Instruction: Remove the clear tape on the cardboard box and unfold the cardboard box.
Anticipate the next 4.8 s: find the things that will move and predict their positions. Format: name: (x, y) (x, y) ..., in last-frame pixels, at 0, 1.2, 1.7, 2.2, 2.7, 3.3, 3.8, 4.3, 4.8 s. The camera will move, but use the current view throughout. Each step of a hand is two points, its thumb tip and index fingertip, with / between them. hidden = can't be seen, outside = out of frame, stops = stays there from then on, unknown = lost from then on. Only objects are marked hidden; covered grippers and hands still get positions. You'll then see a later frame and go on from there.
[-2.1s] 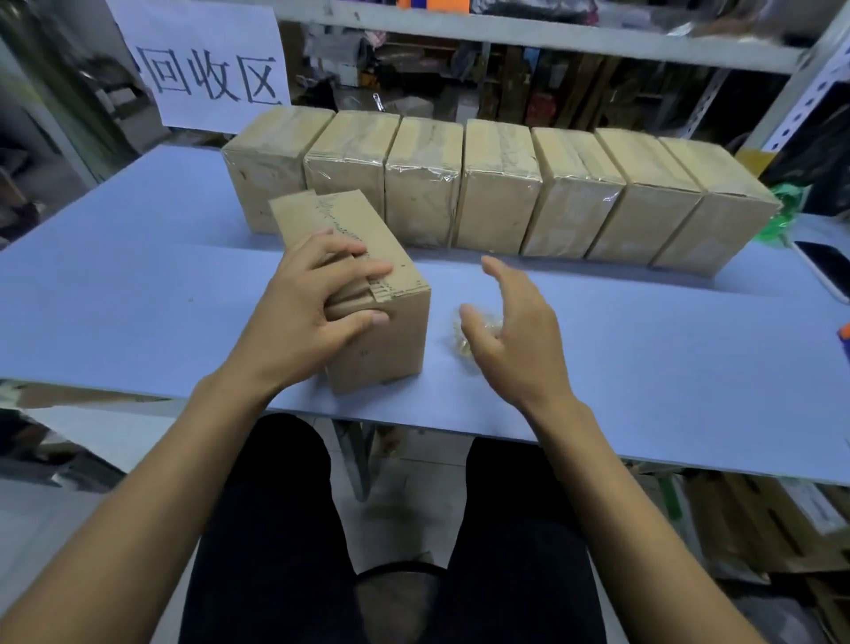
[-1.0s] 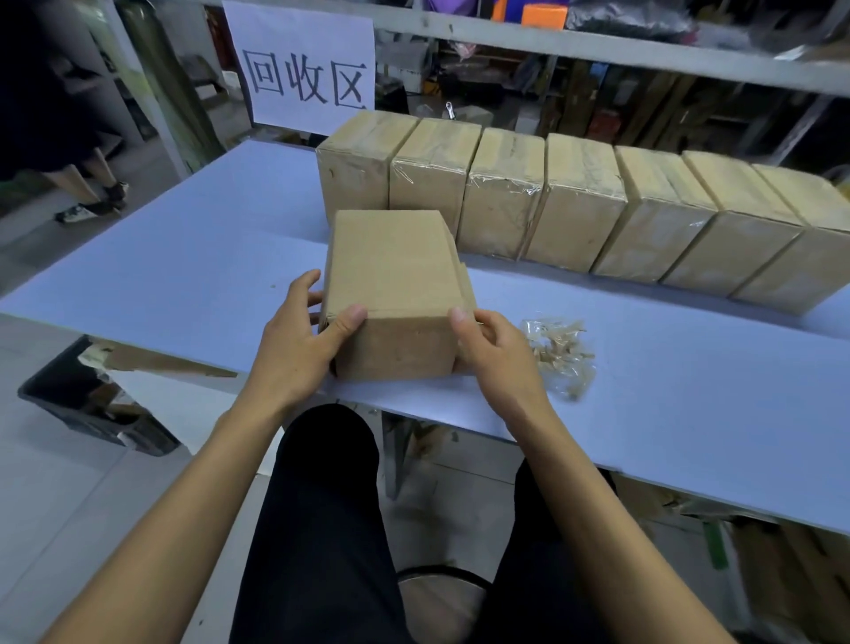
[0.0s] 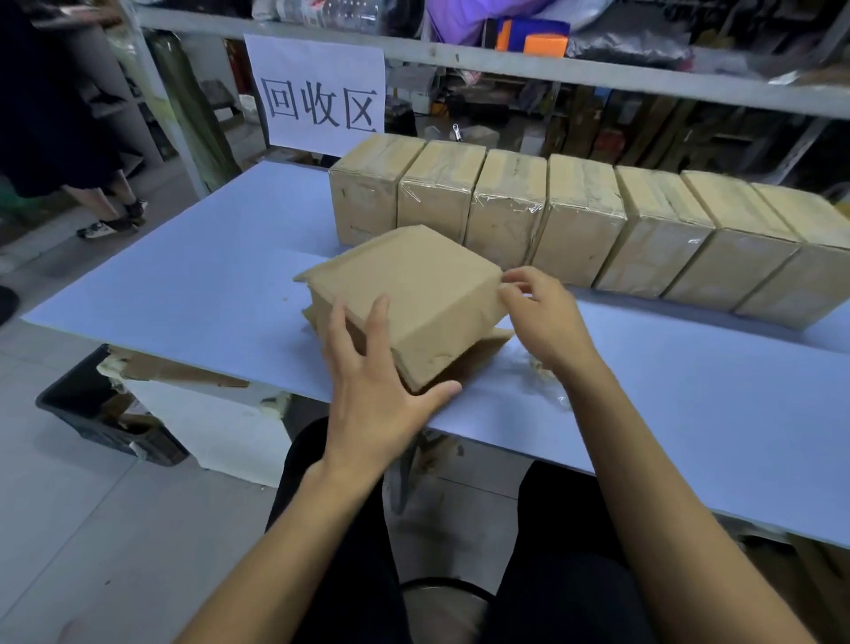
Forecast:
brown cardboard box with loose flaps: (409, 303) (385, 341) (389, 280) (394, 285) (373, 303) (379, 298) (381, 296) (384, 318) (301, 317)
left hand: (454, 388)/(385, 296) (309, 308)/(297, 281) (274, 294)/(281, 301) (340, 299)/(293, 273) (276, 277)/(295, 287) (359, 333)/(308, 275) (356, 336)/(327, 275) (330, 349)/(286, 306) (266, 358)/(230, 331)
right hand: (503, 288)/(496, 279) (452, 302)/(444, 289) (487, 255)/(492, 300) (421, 297)/(469, 278) (477, 267)/(449, 287) (463, 352)/(458, 281) (449, 337)/(455, 280) (429, 339)/(474, 302) (363, 377)/(375, 363)

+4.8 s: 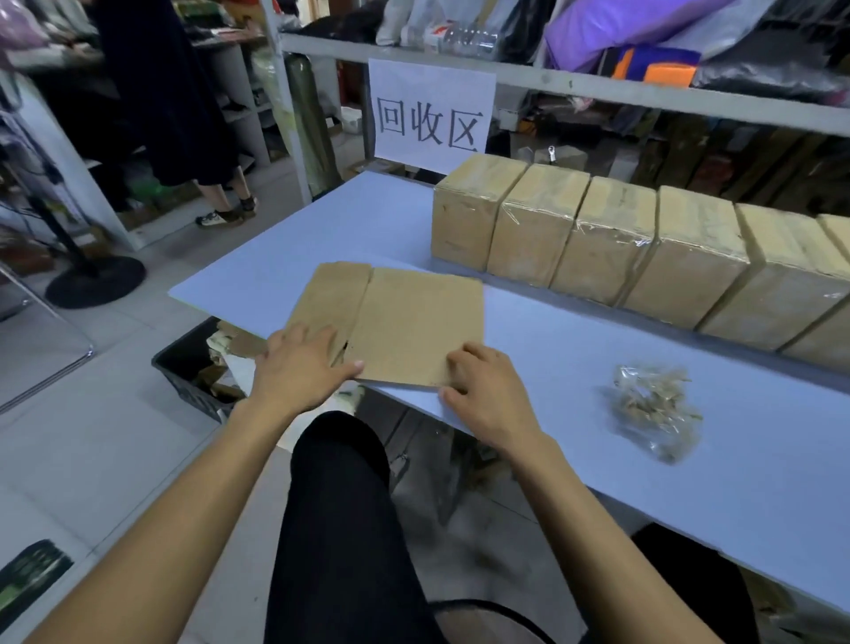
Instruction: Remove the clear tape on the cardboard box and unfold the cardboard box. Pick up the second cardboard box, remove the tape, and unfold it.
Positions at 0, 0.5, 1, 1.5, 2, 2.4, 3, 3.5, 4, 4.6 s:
brown cardboard box with loose flaps: (392, 323) (340, 249) (371, 212) stops
taped brown cardboard box: (471, 210) (471, 210) (471, 210) (464, 201) (469, 282) (502, 334) (506, 317) (497, 322) (528, 323) (560, 308)
strip of clear tape: hidden hidden hidden hidden (511, 338) (511, 338) (511, 338) (511, 338) (499, 345) (551, 324)
left hand: (361, 357)/(331, 327) (302, 278)/(290, 257) (360, 230)/(360, 206) (446, 212)/(439, 179) (441, 300)/(433, 258) (494, 370)/(465, 313) (490, 358)/(470, 315) (477, 337)/(464, 311) (495, 341)/(495, 346) (547, 341)/(530, 340)
right hand: (448, 389)/(458, 377) (386, 276)/(389, 280) (409, 249)/(410, 246) (472, 226)/(489, 202) (490, 308)/(511, 272) (552, 377)/(562, 356) (534, 331)/(532, 313) (502, 366)/(505, 321) (533, 361)/(532, 321) (596, 350)/(605, 310)

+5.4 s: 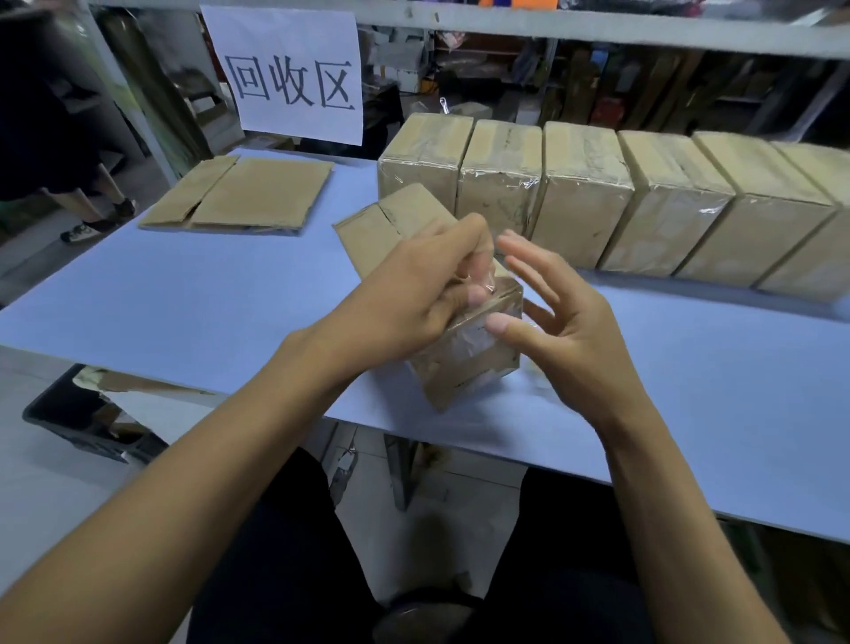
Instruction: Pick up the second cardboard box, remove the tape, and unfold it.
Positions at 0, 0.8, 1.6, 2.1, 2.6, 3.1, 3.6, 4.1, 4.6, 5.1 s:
taped brown cardboard box: (432, 299) (461, 302) (464, 303) (464, 304) (464, 304) (459, 306) (449, 308) stops
strip of clear tape: (481, 276) (519, 252) (508, 293) (498, 285) (503, 290) (495, 300) (501, 302) (495, 313) (502, 308) (489, 317)
left hand: (479, 289)/(479, 277) (502, 277)/(523, 235) (508, 289)/(521, 295) (507, 306)/(515, 304) (500, 308)/(495, 316) (496, 295)/(504, 293) (490, 282)/(500, 279) (493, 284)/(495, 284) (493, 283)/(494, 283) (496, 280)/(507, 276)
right hand: (493, 319)/(496, 251) (521, 313)/(527, 269) (518, 317)/(533, 272) (545, 291)/(529, 274) (543, 296)/(530, 280) (520, 316)/(519, 287) (524, 302)/(525, 300) (548, 341)/(562, 338) (503, 332)/(508, 333) (503, 320)/(504, 332)

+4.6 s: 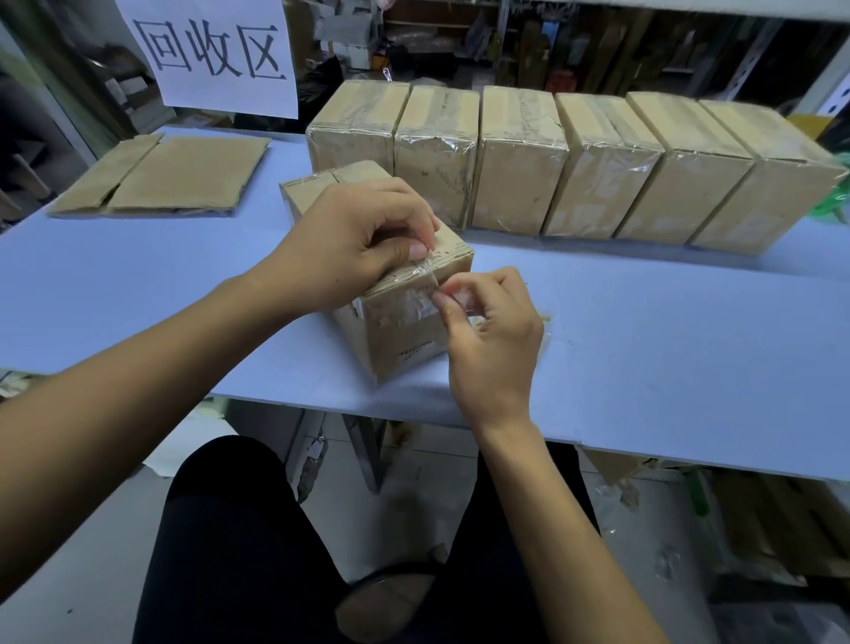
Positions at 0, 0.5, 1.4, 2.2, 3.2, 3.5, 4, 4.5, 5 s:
taped brown cardboard box: (382, 275) (378, 272) (365, 255) (380, 260) (350, 262) (346, 268) (351, 301) (344, 298) (343, 301)
strip of clear tape: (430, 272) (415, 281) (420, 266) (369, 238) (226, 161) (333, 214) (354, 228) (305, 233) (224, 272)
left hand: (422, 248)/(423, 247) (424, 243)/(435, 238) (416, 270)/(424, 245) (348, 224)/(345, 232) (197, 172)/(187, 147) (310, 212)/(325, 196) (331, 215)/(367, 202) (318, 238)/(310, 229) (224, 221)/(240, 267)
right hand: (437, 298)/(440, 298) (429, 283)/(431, 295) (492, 201)/(438, 191) (418, 300)/(433, 231) (340, 324)/(386, 257) (342, 305)/(370, 250) (420, 316)/(390, 262) (280, 312)/(335, 239) (263, 324)/(303, 239)

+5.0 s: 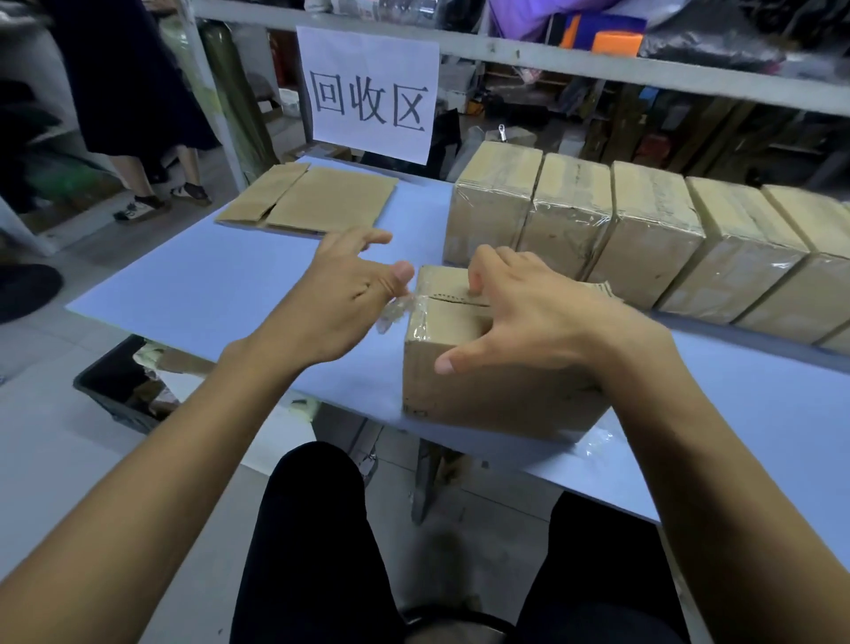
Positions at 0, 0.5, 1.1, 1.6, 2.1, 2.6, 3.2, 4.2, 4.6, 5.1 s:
taped brown cardboard box: (505, 356) (503, 354) (495, 351) (480, 342) (512, 354) (514, 282) (477, 300) (540, 328) (542, 328) (560, 336)
crumpled wad of clear tape: (668, 403) (668, 403) (668, 403) (668, 403) (668, 403) (668, 403) (628, 384) (681, 368) (706, 378) (669, 369)
strip of clear tape: (398, 309) (417, 309) (412, 301) (421, 254) (621, 300) (629, 239) (644, 351) hidden hidden hidden
left hand: (416, 270)/(405, 305) (430, 325)/(440, 324) (403, 319)/(394, 319) (391, 216)/(375, 207) (517, 403)/(495, 299) (493, 283)/(486, 164) (423, 322)/(411, 207) (499, 357)/(469, 248) (524, 267)/(477, 150) (603, 320)/(586, 260)
right hand: (436, 364)/(472, 293) (426, 369)/(460, 299) (434, 375)/(463, 299) (424, 306)/(442, 205) (625, 269)/(652, 317) (642, 288)/(611, 262) (642, 361)/(655, 339) (684, 349)/(688, 351) (716, 226)/(681, 287) (701, 321)/(706, 345)

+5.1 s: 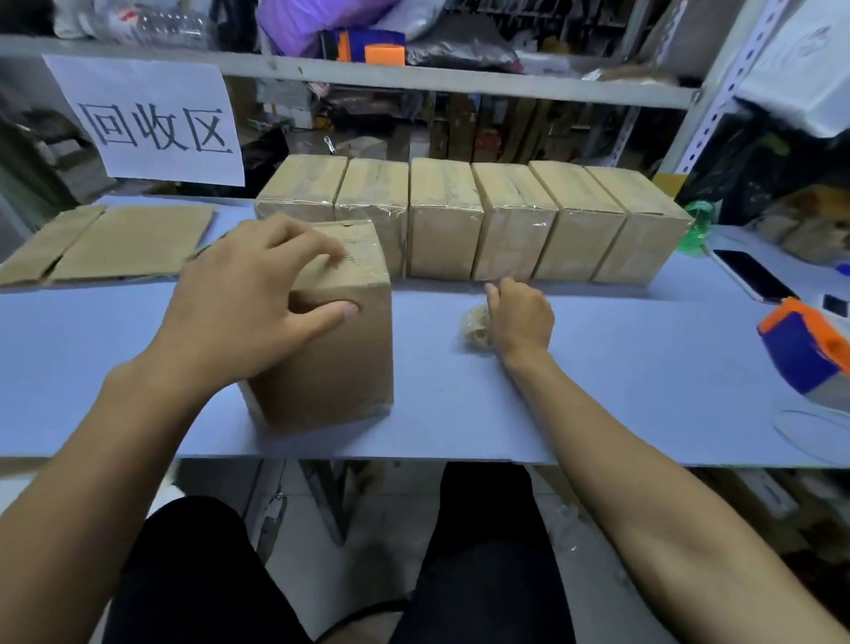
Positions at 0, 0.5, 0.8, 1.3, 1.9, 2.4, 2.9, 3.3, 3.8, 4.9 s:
taped brown cardboard box: (319, 325) (321, 324) (309, 325) (299, 311) (325, 257) (342, 258) (329, 260) (325, 257) (331, 261) (334, 262)
crumpled wad of clear tape: (478, 328) (487, 294) (451, 304) (434, 301) (434, 301) (434, 301) hidden hidden hidden hidden
strip of clear tape: hidden hidden hidden hidden (347, 291) (347, 291) (347, 291) (351, 301) (366, 300) (413, 256)
left hand: (354, 302)/(341, 252) (356, 300)/(341, 253) (351, 305)/(340, 258) (350, 281)/(336, 255) (366, 268)/(362, 223) (377, 269)/(369, 230) (341, 300)/(320, 270) (350, 314)/(350, 253) (376, 292)/(356, 260) (397, 241)/(375, 231)
right hand: (494, 282)/(505, 301) (514, 289)/(507, 278) (492, 318)/(482, 323) (352, 217)/(353, 222) (381, 241)/(365, 221) (384, 251)/(391, 259) (356, 275)/(355, 256) (332, 277)/(336, 270) (336, 290)/(346, 277) (395, 261)/(442, 243)

